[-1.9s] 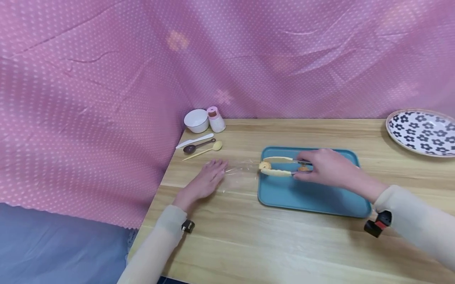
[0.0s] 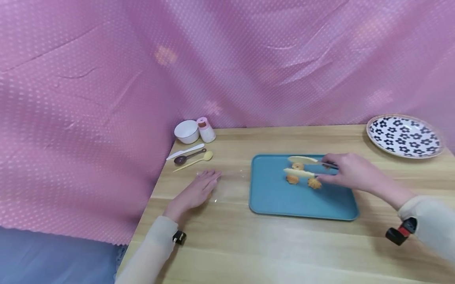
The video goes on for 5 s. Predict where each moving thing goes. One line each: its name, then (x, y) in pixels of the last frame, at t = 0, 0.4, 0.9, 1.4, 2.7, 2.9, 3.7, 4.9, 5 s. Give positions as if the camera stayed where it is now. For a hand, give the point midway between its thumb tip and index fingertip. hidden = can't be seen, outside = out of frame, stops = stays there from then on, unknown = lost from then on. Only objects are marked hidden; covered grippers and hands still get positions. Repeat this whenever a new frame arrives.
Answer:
metal tongs with cream tips: (318, 168) (291, 174) (272, 175) (271, 168) (248, 180) (240, 183) (232, 186) (290, 162) (297, 162)
right hand: (316, 171) (284, 178) (263, 179) (264, 173) (244, 186) (236, 188) (227, 191) (279, 170) (285, 169)

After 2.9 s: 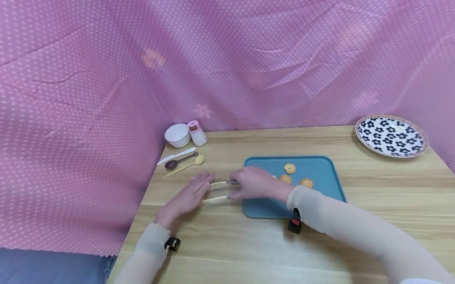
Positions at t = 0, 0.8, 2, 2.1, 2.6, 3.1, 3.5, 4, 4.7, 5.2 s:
metal tongs with cream tips: (230, 189) (223, 192) (279, 170) (286, 170) (303, 176) (304, 180) (321, 176) (399, 190) (442, 213) outside
round golden cookie: hidden hidden (248, 168) (255, 167) (267, 170) stops
right hand: (228, 192) (219, 195) (271, 173) (277, 171) (290, 174) (291, 176) (299, 171) (344, 171) (375, 188) (365, 162)

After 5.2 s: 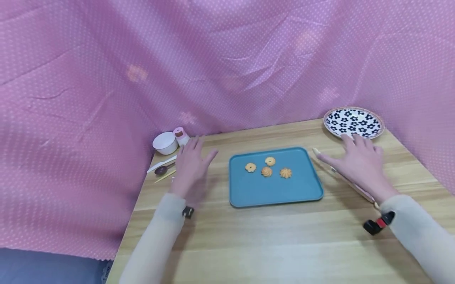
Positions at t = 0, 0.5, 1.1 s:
left hand: (208, 144) (220, 121) (220, 118)
right hand: (327, 146) (280, 119) (278, 118)

